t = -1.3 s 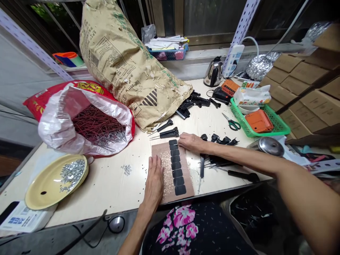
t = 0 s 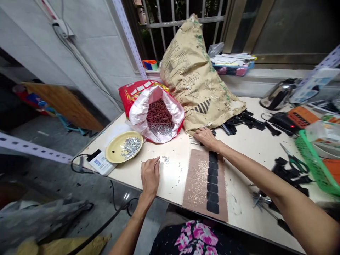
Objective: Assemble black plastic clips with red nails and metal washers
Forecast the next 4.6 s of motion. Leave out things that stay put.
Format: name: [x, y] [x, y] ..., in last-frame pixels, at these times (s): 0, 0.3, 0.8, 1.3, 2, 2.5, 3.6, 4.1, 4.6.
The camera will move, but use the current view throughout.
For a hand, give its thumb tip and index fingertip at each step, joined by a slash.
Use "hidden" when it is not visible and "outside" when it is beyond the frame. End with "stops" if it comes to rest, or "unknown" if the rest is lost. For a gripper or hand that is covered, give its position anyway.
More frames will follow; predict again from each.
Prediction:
black plastic clip with nail: [211, 133] [211, 136] [203, 154] [213, 165] [208, 168] [218, 172] [229, 172] [222, 173] [226, 185]
small metal washer: hidden hidden [172, 153] [185, 157] [192, 161] [200, 166] hidden hidden hidden
left hand: [159, 163]/[160, 157] [161, 158]/[162, 155] [171, 152]/[172, 152] [185, 156]/[184, 155] [190, 160]/[190, 159] [200, 163]/[198, 164] [206, 166]/[206, 165] [199, 167]/[199, 157] [199, 167]/[199, 157]
right hand: [196, 137]/[196, 138] [195, 136]/[195, 137] [188, 153]/[184, 151] [193, 159]/[192, 159] [197, 164]/[194, 162] [206, 169]/[202, 166] [218, 169]/[214, 167] [221, 170]/[219, 172] [221, 173]/[218, 177]

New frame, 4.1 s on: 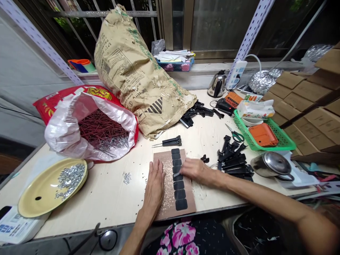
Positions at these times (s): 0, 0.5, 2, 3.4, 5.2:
black plastic clip with nail: [181, 173] [182, 186] [207, 145] stops
black plastic clip with nail: [172, 140] [172, 140] [168, 142] [157, 164] [157, 169]
left hand: [163, 174]/[163, 162] [163, 174]/[163, 163] [119, 182]/[123, 177] [138, 165]/[141, 164] [146, 168]/[152, 174]
right hand: [183, 169]/[182, 171] [183, 172]/[182, 176] [162, 144]/[164, 144] [153, 165]/[148, 163] [158, 168]/[158, 169]

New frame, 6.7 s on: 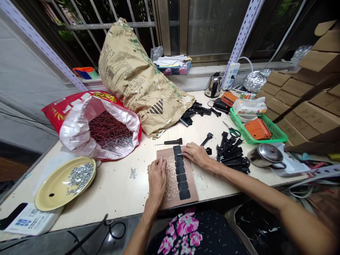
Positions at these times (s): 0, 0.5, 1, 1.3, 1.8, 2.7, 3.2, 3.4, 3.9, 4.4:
black plastic clip with nail: [186, 154] [185, 181] [183, 175] [181, 172] [203, 160] [209, 146] stops
black plastic clip with nail: [173, 142] [173, 142] [173, 142] [173, 142] [173, 142] [172, 138] [163, 154] [164, 157] [167, 159] [164, 164]
small metal washer: hidden hidden hidden hidden hidden hidden [126, 169] [133, 165] [137, 167] [145, 166]
left hand: [165, 163]/[165, 157] [168, 169]/[165, 158] [167, 169]/[165, 158] [167, 169]/[164, 159] [166, 170]/[164, 159] [129, 173]/[133, 170] [127, 168]/[130, 167] [131, 166]/[134, 164] [134, 168]/[138, 165] [143, 167]/[146, 164]
right hand: [183, 156]/[185, 157] [186, 166]/[184, 171] [186, 164]/[187, 168] [185, 168]/[187, 171] [197, 160]/[200, 160] [166, 139]/[163, 140] [154, 155]/[148, 156] [146, 165]/[142, 163] [147, 167]/[145, 167] [154, 167]/[152, 167]

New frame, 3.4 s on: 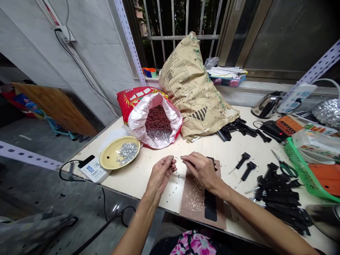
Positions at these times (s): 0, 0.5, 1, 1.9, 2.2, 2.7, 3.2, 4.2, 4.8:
black plastic clip with nail: [200, 161] [202, 165] [197, 169] [201, 172] [202, 173] [203, 174] [206, 176] [216, 168] [214, 204]
small metal washer: [173, 158] [177, 161] [183, 164] [190, 168] [191, 169] [193, 170] [196, 171] hidden hidden
left hand: [173, 158]/[173, 157] [176, 161]/[177, 160] [183, 164]/[183, 162] [190, 168]/[190, 167] [192, 169]/[192, 170] [194, 170]/[193, 174] [197, 170]/[195, 176] [200, 170]/[199, 163] [198, 174]/[198, 162]
right hand: [185, 162]/[181, 159] [186, 166]/[183, 164] [191, 168]/[189, 167] [197, 172]/[197, 171] [199, 172]/[198, 172] [202, 174]/[200, 174] [203, 176]/[200, 173] [216, 168]/[214, 168] [220, 192]/[219, 197]

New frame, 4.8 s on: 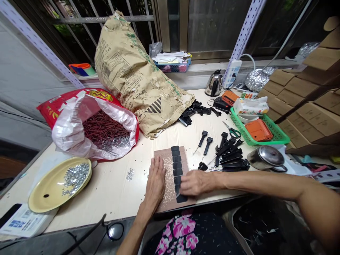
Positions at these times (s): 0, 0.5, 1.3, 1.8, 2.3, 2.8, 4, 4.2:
black plastic clip with nail: [182, 191] [180, 171] hidden hidden hidden hidden hidden hidden
bunch of black plastic clips: hidden hidden hidden [183, 118] [189, 118] [183, 123] [143, 142] [137, 145]
black plastic clip: hidden hidden hidden hidden hidden hidden [184, 118] [177, 120]
left hand: [164, 170]/[163, 158] [164, 169]/[163, 158] [162, 170]/[161, 158] [161, 170]/[161, 159] [163, 165]/[161, 152] [161, 156]/[161, 149] [149, 140]/[150, 136] [144, 143]/[146, 139]
right hand: [182, 179]/[184, 183] [182, 167]/[181, 170] [204, 143]/[202, 142] [180, 123]/[183, 117] [191, 125]/[189, 121] [187, 128]/[183, 125] [184, 117]/[183, 116] [178, 123]/[176, 123]

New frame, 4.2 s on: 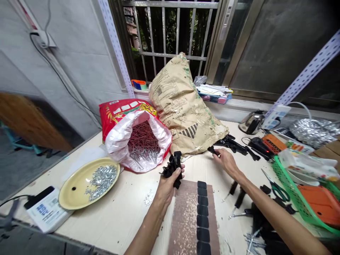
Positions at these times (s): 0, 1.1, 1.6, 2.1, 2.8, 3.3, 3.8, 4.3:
bunch of black plastic clips: [173, 168] [142, 187] [140, 183] [134, 185] [142, 187] [136, 195] [128, 195] [128, 187]
black plastic clip: [214, 151] [140, 175] hidden hidden hidden hidden hidden hidden
left hand: [182, 169]/[181, 164] [151, 188]/[154, 177] [148, 184]/[151, 178] [145, 183]/[145, 178] [150, 191]/[148, 184] [146, 194]/[143, 189] [136, 194]/[133, 188] [138, 191]/[137, 180]
right hand: [214, 155]/[212, 154] [141, 169]/[136, 168] [144, 152]/[139, 154] unknown

